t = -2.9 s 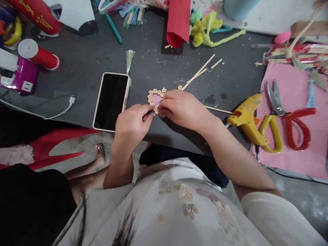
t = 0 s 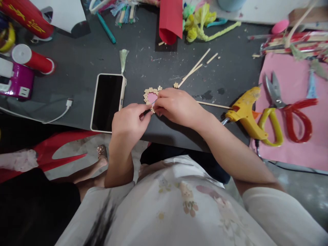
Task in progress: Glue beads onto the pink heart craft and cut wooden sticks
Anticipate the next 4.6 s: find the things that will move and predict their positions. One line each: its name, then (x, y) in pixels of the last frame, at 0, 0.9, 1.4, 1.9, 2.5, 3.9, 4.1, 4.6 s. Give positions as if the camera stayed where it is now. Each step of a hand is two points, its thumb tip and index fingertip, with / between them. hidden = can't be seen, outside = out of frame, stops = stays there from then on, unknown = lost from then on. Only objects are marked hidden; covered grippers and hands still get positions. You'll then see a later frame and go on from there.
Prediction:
pink beaded heart craft: (152, 98) (152, 98) (152, 98) (152, 98) (156, 101) (161, 104) (162, 101) (168, 103)
left hand: (150, 113)/(150, 108) (150, 113)/(151, 108) (149, 113)/(151, 108) (150, 114)/(151, 108) (152, 115)/(151, 109) (152, 98)/(158, 96) (160, 99)/(166, 93) (166, 99)/(171, 97)
right hand: (159, 107)/(158, 112) (158, 108)/(157, 111) (157, 108)/(157, 110) (157, 108)/(157, 110) (166, 101)/(162, 106) (164, 103)/(161, 100) (165, 105)/(159, 96) (168, 111)/(161, 103)

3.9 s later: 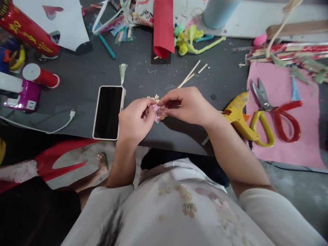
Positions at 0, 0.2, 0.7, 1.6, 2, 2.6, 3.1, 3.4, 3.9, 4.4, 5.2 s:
pink beaded heart craft: (158, 111) (158, 109) (164, 111) (167, 110) stops
left hand: (150, 107)/(155, 104) (157, 108)/(162, 102) (163, 108)/(167, 105) (165, 96)/(170, 95) (168, 103)/(177, 96) (155, 90)/(157, 93) (162, 94)/(160, 97) (167, 99)/(167, 98) (164, 99)/(169, 88) (168, 104)/(174, 93) (166, 100)/(168, 100)
right hand: (161, 111)/(158, 108) (162, 113)/(156, 105) (164, 118)/(157, 111) (172, 108)/(161, 75) (176, 109)/(161, 76) (175, 105)/(161, 84) (167, 100)/(163, 97) (172, 102)/(166, 103) (172, 90)/(177, 93) (172, 87)/(172, 91) (183, 80)/(181, 88)

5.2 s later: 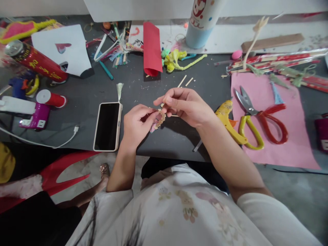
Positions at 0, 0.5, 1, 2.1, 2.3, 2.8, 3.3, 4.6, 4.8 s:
long wooden stick: (176, 115) hidden hidden (186, 116) stops
left hand: (157, 113)/(158, 113) (156, 112)/(157, 114) (158, 115)/(159, 114) (156, 113)/(160, 110) (156, 112)/(160, 111) (158, 114)/(162, 111) (161, 115)/(164, 112) (144, 105)/(149, 103) (145, 105)/(149, 103)
right hand: (164, 99)/(165, 104) (158, 115)/(155, 115) (161, 116)/(160, 119) (198, 114)/(196, 117) (199, 121)/(197, 124) (198, 123)/(197, 128) (212, 118)/(209, 120) (207, 116)/(201, 121) (206, 116)/(201, 119)

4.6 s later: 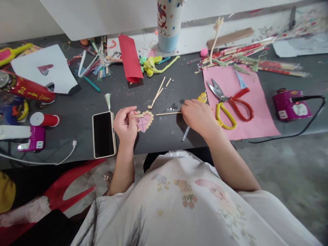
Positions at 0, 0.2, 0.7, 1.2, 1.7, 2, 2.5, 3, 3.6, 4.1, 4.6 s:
pink beaded heart craft: (144, 122) (144, 122) (144, 121) (148, 120) (152, 120) stops
long wooden stick: (171, 113) (171, 113) (172, 107) (165, 112) (166, 111) (168, 107) (170, 109) (149, 110) (147, 112) (150, 112) (146, 107)
left hand: (132, 111)/(136, 108) (133, 111)/(136, 109) (133, 110)/(137, 109) (152, 112)/(156, 109) (162, 113)/(159, 114) (157, 110)/(158, 110) (159, 113)/(160, 112) (161, 114)/(162, 110) (159, 113)/(161, 110) (162, 112)/(163, 110) (160, 104)/(159, 104)
right hand: (187, 110)/(185, 115) (187, 110)/(184, 113) (187, 107)/(185, 108) (178, 111)/(175, 112) (175, 110)/(172, 108) (192, 107)/(190, 101) (194, 107)/(193, 109) (179, 112)/(177, 114) (226, 113)/(236, 104) (225, 112)/(239, 99) (226, 112)/(232, 96)

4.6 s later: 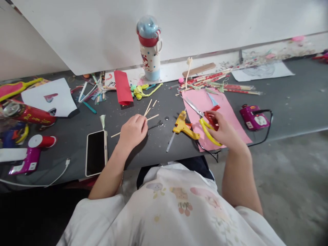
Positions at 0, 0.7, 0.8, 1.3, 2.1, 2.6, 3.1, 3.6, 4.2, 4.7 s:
red and yellow scissors: (203, 117) (164, 124) (163, 124) (162, 125) (162, 128) (158, 130) stops
left hand: (146, 122)/(146, 123) (137, 118)/(140, 115) (138, 118)/(141, 115) (139, 120)/(142, 116) (141, 120)/(143, 119) (141, 120)/(144, 119) (141, 121)/(144, 124) (142, 121)/(144, 122) stops
right hand: (202, 127)/(205, 113) (160, 138)/(164, 120) (159, 138)/(163, 120) (158, 138)/(163, 121) (159, 139)/(161, 126) (155, 140)/(159, 127) (153, 140)/(159, 123) stops

